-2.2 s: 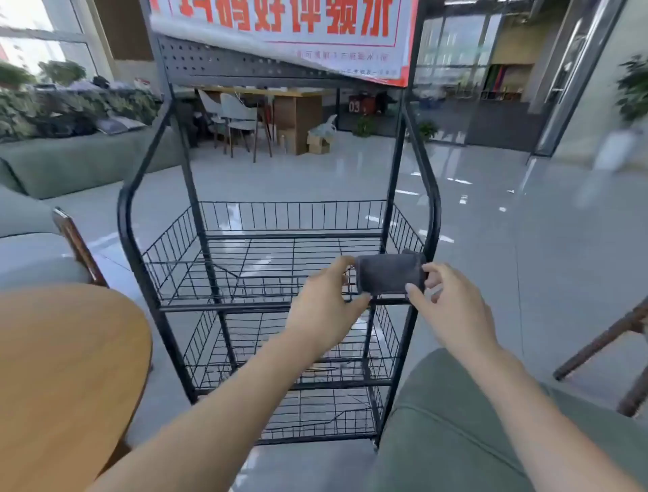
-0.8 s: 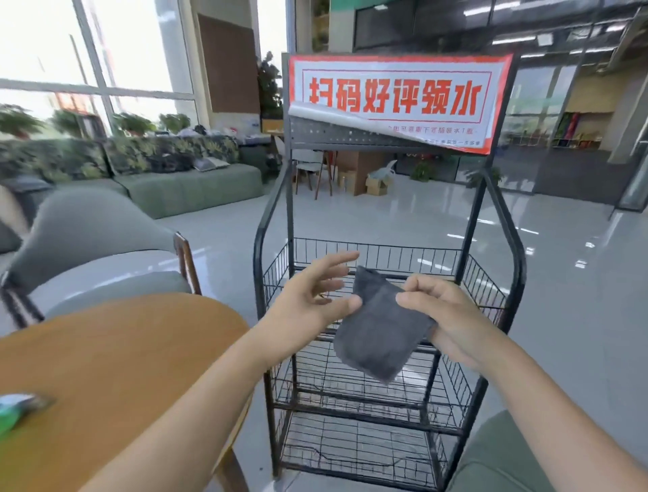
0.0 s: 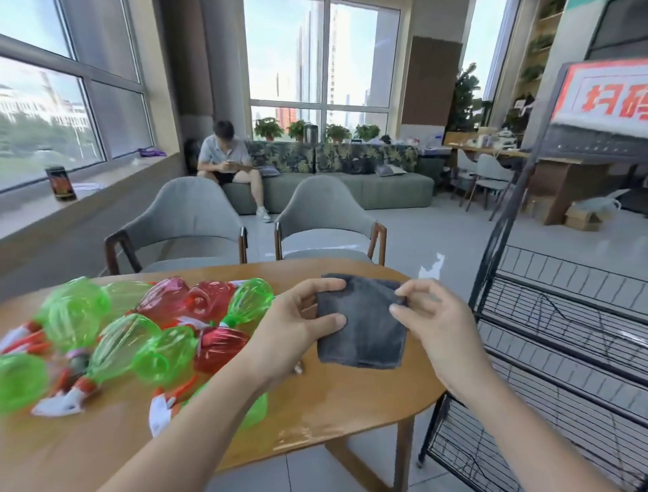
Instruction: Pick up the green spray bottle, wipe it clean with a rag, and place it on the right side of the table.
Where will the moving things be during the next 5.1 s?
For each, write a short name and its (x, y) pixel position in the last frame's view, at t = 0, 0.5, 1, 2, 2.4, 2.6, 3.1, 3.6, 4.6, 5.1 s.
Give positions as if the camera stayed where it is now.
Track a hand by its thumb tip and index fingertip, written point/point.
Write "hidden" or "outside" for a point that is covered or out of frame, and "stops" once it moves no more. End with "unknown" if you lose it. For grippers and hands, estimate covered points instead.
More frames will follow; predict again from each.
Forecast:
dark gray rag: (361, 322) (322, 312) (322, 313) (355, 365) (320, 412) (309, 423) (292, 474) (272, 458) (323, 442) (367, 416)
green spray bottle with white and orange trigger: (243, 409) (243, 409) (243, 409) (243, 409) (243, 409) (243, 409) (243, 409) (243, 409) (251, 406) (301, 390)
left hand: (345, 319)/(345, 287) (303, 305)/(307, 292) (300, 323)/(300, 297) (346, 350)/(344, 340) (310, 386)/(315, 385) (294, 396)/(303, 388) (271, 446)/(285, 433) (159, 432)/(159, 410) (211, 401)/(212, 379) (291, 355)/(301, 357)
right hand: (390, 309)/(397, 298) (339, 319)/(337, 290) (341, 302)/(330, 293) (355, 315)/(349, 309) (330, 378)/(345, 359) (314, 388)/(326, 390) (286, 439)/(286, 416) (277, 429)/(276, 412) (323, 414)/(321, 401) (367, 389)/(368, 375)

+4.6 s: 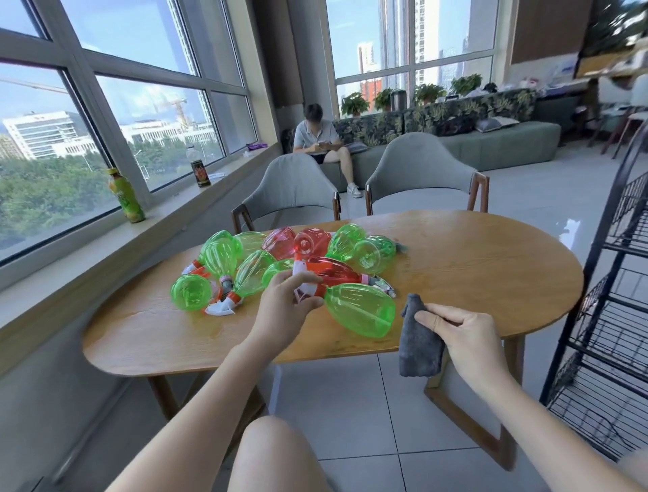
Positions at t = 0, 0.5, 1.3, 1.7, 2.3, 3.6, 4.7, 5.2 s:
dark gray rag: (419, 339) (463, 322) (473, 328) (477, 326) (494, 281) (474, 284) (469, 280) (474, 286)
green spray bottle with white and orange trigger: (354, 306) (397, 295) (398, 298) (396, 291) (455, 278) (448, 272) (448, 272) (447, 284)
left hand: (323, 300)/(322, 283) (386, 267)/(396, 267) (386, 301)/(390, 271) (419, 321)/(401, 277) (456, 304)/(445, 258) (449, 280)/(445, 254) (443, 270)/(443, 255) (447, 287)/(439, 260)
right hand: (418, 316)/(417, 306) (463, 298)/(464, 287) (474, 306)/(477, 291) (478, 304)/(479, 290) (486, 267)/(485, 253) (464, 286)/(463, 270) (462, 276)/(461, 263) (464, 280)/(462, 269)

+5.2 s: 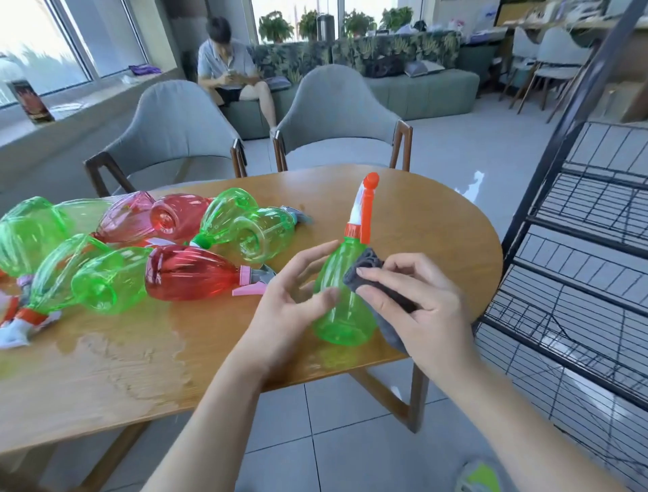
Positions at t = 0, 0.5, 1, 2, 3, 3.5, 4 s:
dark gray rag: (379, 295) (380, 294) (371, 301) (373, 287) (359, 304) (349, 307) (372, 290)
green spray bottle with white and orange trigger: (346, 287) (344, 289) (340, 282) (340, 287) (335, 278) (333, 275) (339, 286)
left hand: (345, 295)/(338, 250) (331, 297)/(344, 261) (333, 269)/(340, 246) (329, 280)/(339, 250) (322, 271)/(334, 245) (317, 274)/(329, 246) (323, 288)/(337, 258)
right hand: (365, 287)/(365, 269) (367, 275)/(365, 252) (362, 292)/(359, 270) (365, 262)/(365, 241) (347, 301)/(346, 283) (348, 314)/(345, 298) (365, 266)/(361, 250)

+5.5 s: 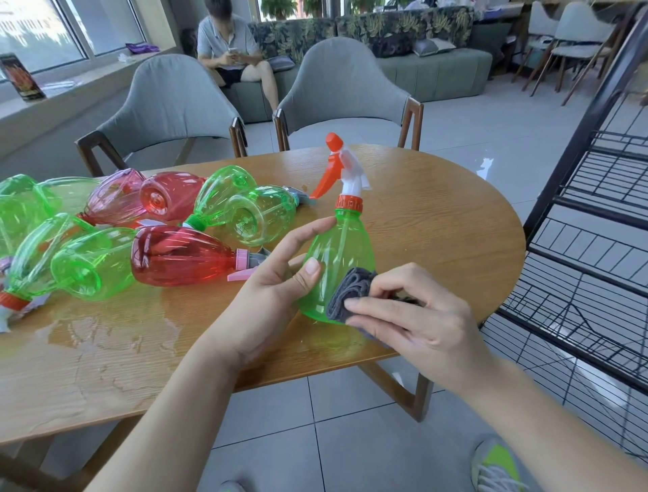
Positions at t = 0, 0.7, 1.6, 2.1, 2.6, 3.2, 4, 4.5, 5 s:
dark gray rag: (358, 298) (373, 291) (356, 285) (348, 296) (369, 274) (345, 290) (348, 288) (363, 288) (356, 293)
green spray bottle with white and orange trigger: (339, 263) (335, 270) (330, 264) (327, 259) (329, 271) (323, 263) (326, 265) (324, 271) (321, 267)
left hand: (322, 260)/(335, 224) (324, 274)/(341, 236) (325, 250)/(331, 227) (319, 245)/(327, 223) (319, 260)/(327, 237) (314, 249)/(324, 226) (310, 250)/(325, 228) (304, 256)/(324, 233) (310, 253)/(323, 228)
right hand: (359, 307)/(357, 288) (368, 273)/(367, 254) (350, 287)/(350, 270) (349, 309)/(344, 292) (361, 259)/(359, 239) (342, 294)/(340, 278) (348, 291)/(346, 276) (355, 269)/(352, 253) (344, 284)/(345, 266)

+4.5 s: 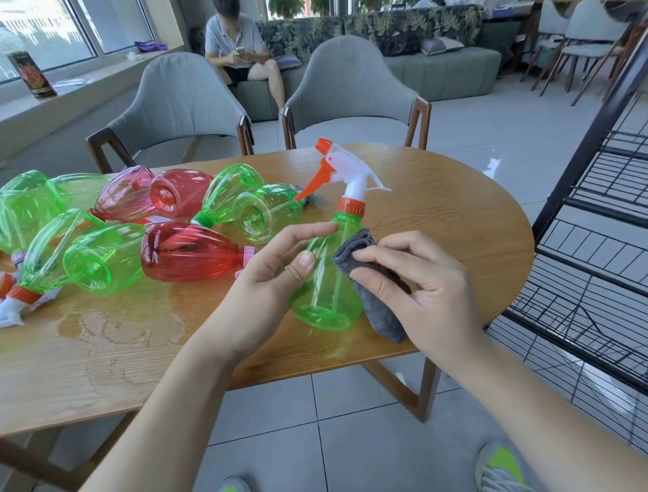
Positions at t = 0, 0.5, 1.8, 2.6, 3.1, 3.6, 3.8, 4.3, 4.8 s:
dark gray rag: (372, 287) (364, 292) (374, 294) (349, 303) (370, 284) (356, 296) (336, 304) (359, 290) (361, 290)
green spray bottle with white and orange trigger: (332, 269) (330, 265) (332, 276) (325, 266) (327, 278) (322, 274) (321, 267) (321, 271) (319, 273)
left hand: (313, 254)/(333, 232) (319, 251)/(332, 226) (324, 262)/(334, 235) (313, 248)/(324, 227) (313, 262)/(327, 237) (311, 257)/(328, 235) (318, 251)/(323, 225) (313, 256)/(322, 229) (311, 257)/(327, 237)
right hand: (363, 268)/(361, 252) (353, 282)/(354, 265) (365, 272)/(364, 255) (351, 312)/(350, 296) (362, 264)/(358, 247) (349, 289)/(348, 272) (335, 314)/(332, 300) (350, 273)/(348, 257) (355, 271)/(351, 254)

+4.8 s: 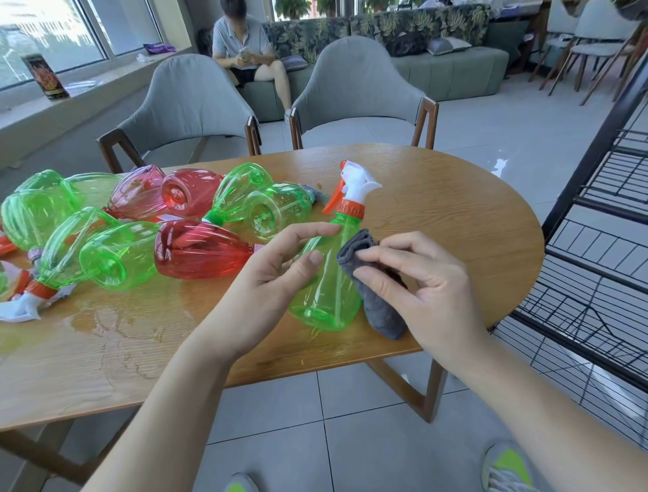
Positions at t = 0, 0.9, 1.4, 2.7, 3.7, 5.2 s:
dark gray rag: (372, 286) (358, 300) (380, 281) (347, 299) (361, 288) (377, 280)
left hand: (322, 254)/(338, 234) (315, 245)/(325, 223) (325, 252)/(339, 234) (315, 247)/(325, 220) (318, 256)/(330, 228) (334, 258)/(344, 229)
right hand: (365, 268)/(361, 251) (354, 301)/(354, 284) (375, 264)/(371, 246) (350, 306)/(346, 290) (356, 275)/(353, 258) (375, 264)/(369, 248)

